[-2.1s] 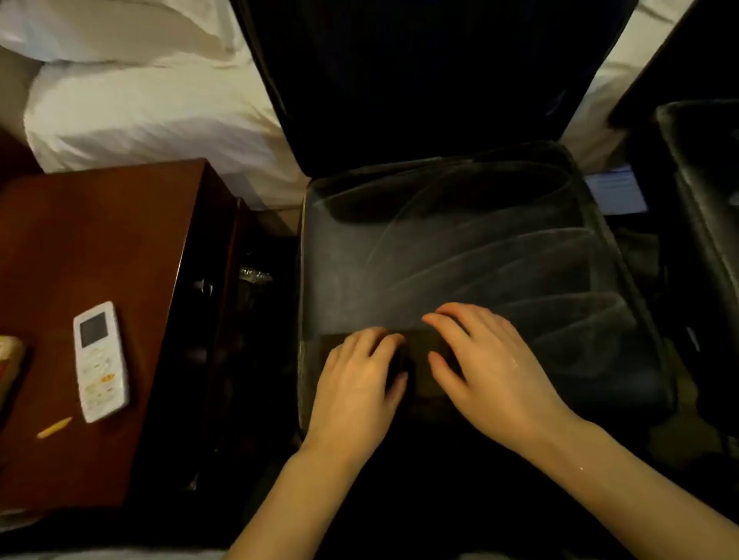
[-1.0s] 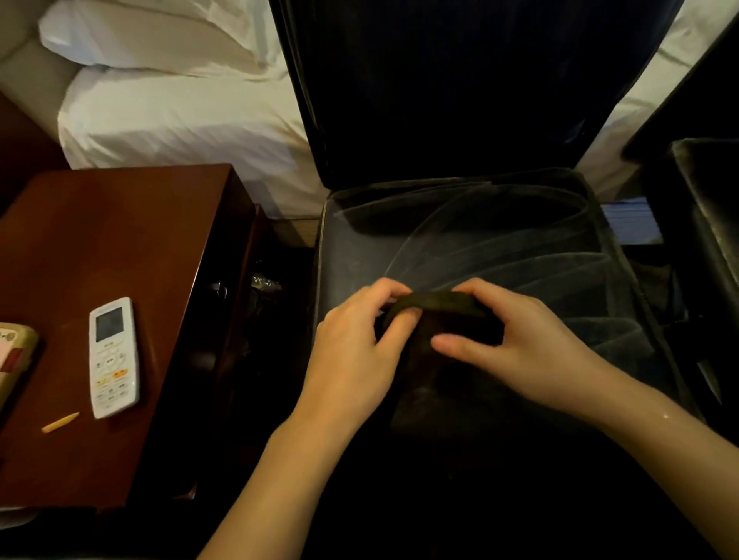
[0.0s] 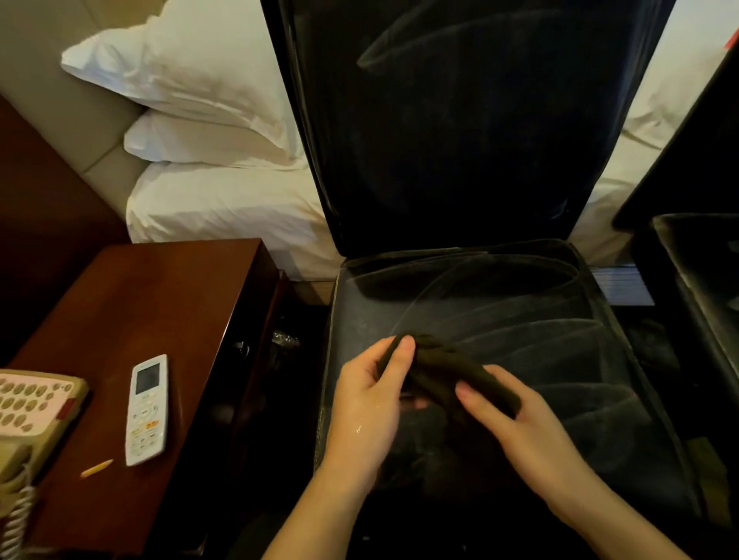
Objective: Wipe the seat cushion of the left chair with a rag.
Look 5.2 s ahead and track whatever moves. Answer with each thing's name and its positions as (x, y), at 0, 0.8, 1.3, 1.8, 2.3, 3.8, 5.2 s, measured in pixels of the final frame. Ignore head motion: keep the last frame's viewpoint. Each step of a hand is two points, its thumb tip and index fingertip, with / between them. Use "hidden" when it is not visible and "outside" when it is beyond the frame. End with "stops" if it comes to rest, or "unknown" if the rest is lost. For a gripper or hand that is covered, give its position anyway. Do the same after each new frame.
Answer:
dark olive-brown rag: (450, 387) (393, 297) (369, 289) (350, 284) (360, 278) (338, 267) (337, 289)
left hand: (411, 336)/(434, 340) (356, 273)/(365, 267) (358, 303)/(329, 284) (357, 304)/(329, 280) (358, 307)/(330, 283) (355, 312)/(330, 299) (325, 340)/(323, 332)
right hand: (456, 388)/(446, 382) (399, 286)/(395, 269) (373, 300)/(361, 272) (367, 312)/(352, 288) (372, 307)/(363, 286) (346, 288)/(328, 273) (339, 295)/(327, 282)

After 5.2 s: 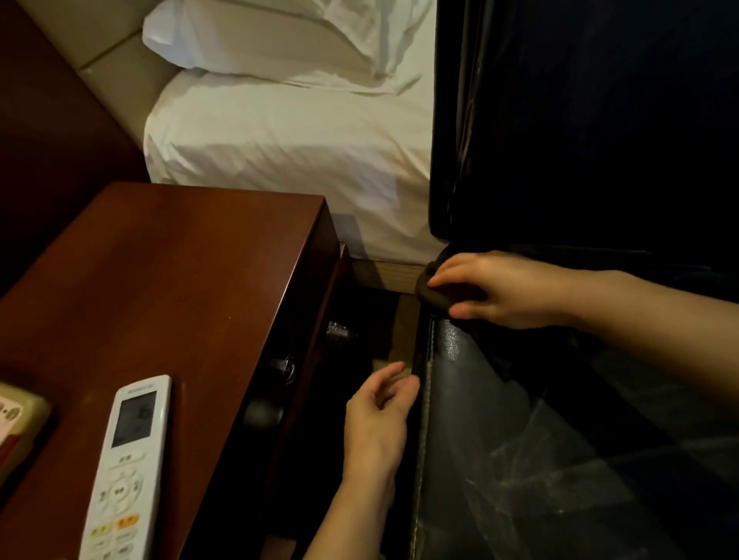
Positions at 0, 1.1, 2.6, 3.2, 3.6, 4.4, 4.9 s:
dark olive-brown rag: (441, 297) (424, 381) (437, 337) (437, 336) (436, 492) (419, 482) outside
left hand: (416, 379)/(413, 363) (411, 397)/(416, 384) (403, 474)/(412, 456) (404, 451)/(406, 435) (410, 449)/(413, 437) (412, 497)/(417, 495) (401, 501)/(408, 496)
right hand: (446, 309)/(425, 282) (440, 397)/(416, 373) (451, 339)/(434, 317) (449, 340)/(434, 319) (461, 516)/(430, 482) (444, 498)/(417, 467) outside

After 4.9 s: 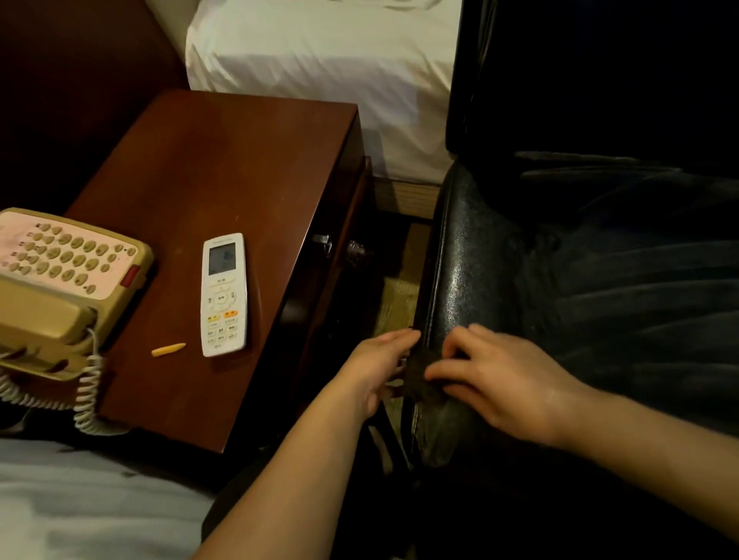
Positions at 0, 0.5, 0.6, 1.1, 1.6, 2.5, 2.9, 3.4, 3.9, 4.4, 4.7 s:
dark olive-brown rag: (423, 376) (411, 420) (421, 396) (411, 433) (439, 451) (415, 429) (454, 319) (465, 473) (478, 437) (520, 284) (482, 338)
left hand: (416, 330)/(421, 333) (422, 340)/(421, 332) (427, 340)/(420, 331) (420, 330)/(426, 339) (433, 340)/(417, 330) (431, 342)/(418, 333) (412, 333)/(419, 341) (461, 346)/(421, 337) (457, 339)/(418, 336) (454, 288)/(418, 272) (450, 260)/(424, 245)
right hand: (445, 390)/(420, 372) (440, 453)/(415, 432) (437, 396)/(419, 379) (451, 464)/(420, 441) (470, 489)/(436, 473) (444, 460)/(413, 434) (466, 328)/(448, 305) (524, 525)/(470, 489) (499, 496)/(462, 418) (523, 314)/(518, 269) (552, 408)/(494, 346)

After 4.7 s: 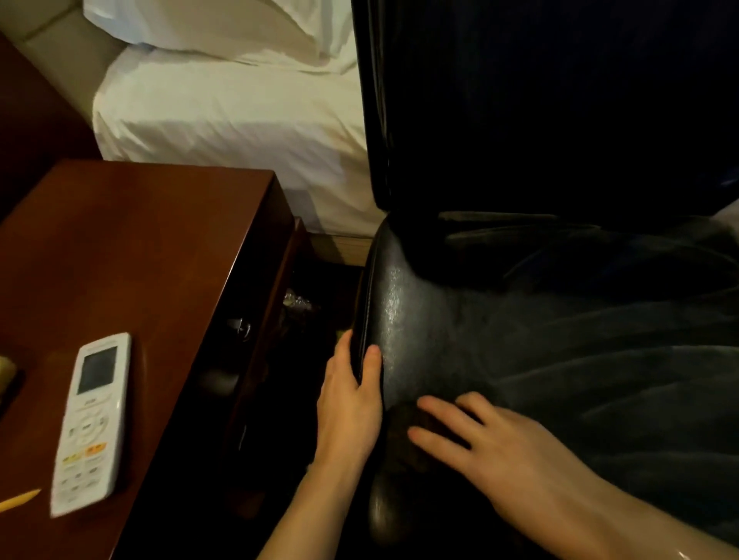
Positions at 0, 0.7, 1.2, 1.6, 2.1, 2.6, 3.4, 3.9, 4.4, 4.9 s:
dark olive-brown rag: (413, 430) (455, 267) (479, 262) (425, 278) (512, 271) hidden hidden (510, 286) hidden hidden
left hand: (372, 342)/(348, 321) (404, 272)/(380, 247) (409, 270)/(387, 237) (409, 272)/(389, 240) (408, 272)/(391, 241) (467, 292)/(468, 259) (468, 293)/(468, 266) (468, 293)/(469, 263) (558, 288)/(543, 258) (591, 286)/(576, 257)
right hand: (494, 514)/(426, 441) (452, 283)/(442, 241) (481, 220)/(476, 196) (418, 221)/(413, 199) (513, 218)/(513, 206) (571, 231)/(567, 202) (598, 226)/(588, 204) (510, 234)/(498, 202) (622, 240)/(616, 217) (695, 232)/(689, 202)

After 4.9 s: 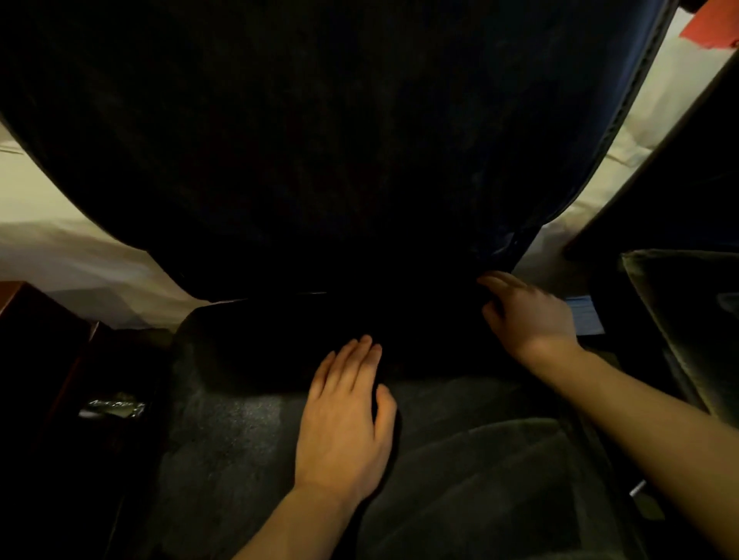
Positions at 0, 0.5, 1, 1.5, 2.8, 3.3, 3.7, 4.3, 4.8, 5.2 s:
dark olive-brown rag: hidden hidden hidden hidden (534, 346) (549, 409) (563, 433) (353, 386) (455, 363) (306, 403)
left hand: (381, 379)/(378, 341) (383, 381)/(379, 341) (384, 383)/(380, 343) (383, 384)/(379, 344) (384, 386)/(377, 346) (386, 383)/(377, 347) (322, 471)/(316, 418) (274, 474)/(256, 418) (271, 476)/(258, 426) (241, 484)/(244, 427)
right hand: (484, 298)/(476, 268) (493, 291)/(489, 267) (501, 307)/(500, 278) (499, 288)/(500, 270) (530, 337)/(526, 318) (551, 406)/(545, 372) (571, 460)/(544, 390) (329, 423)/(346, 374) (452, 374)/(452, 350) (324, 422)/(308, 398)

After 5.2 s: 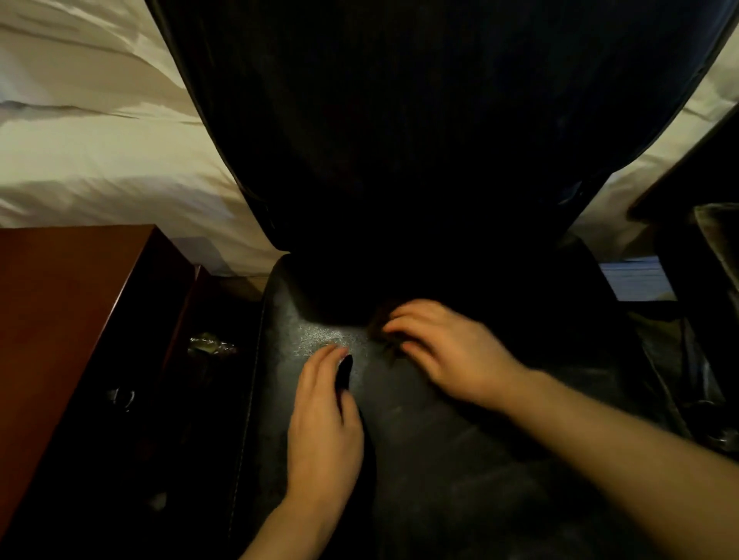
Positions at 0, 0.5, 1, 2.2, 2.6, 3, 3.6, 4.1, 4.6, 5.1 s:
dark olive-brown rag: (390, 328) (351, 441) (345, 379) (474, 341) (406, 519) (554, 351) (506, 445) (509, 478) (596, 441) (614, 360)
left hand: (343, 384)/(344, 341) (315, 436)/(309, 392) (297, 445)/(248, 398) (340, 475)/(328, 412) (354, 464)/(336, 411) (400, 458)/(390, 415) (419, 459)/(404, 418) (409, 448)/(404, 416) (412, 452)/(406, 416) (407, 445)/(408, 416)
right hand: (406, 343)/(391, 324) (360, 481)/(338, 451) (357, 394)/(342, 369) (484, 357)/(473, 331) outside/(395, 522) (569, 374)/(553, 345) (512, 491)/(491, 434) (532, 526)/(503, 477) (614, 508)/(589, 434) (618, 369)/(610, 330)

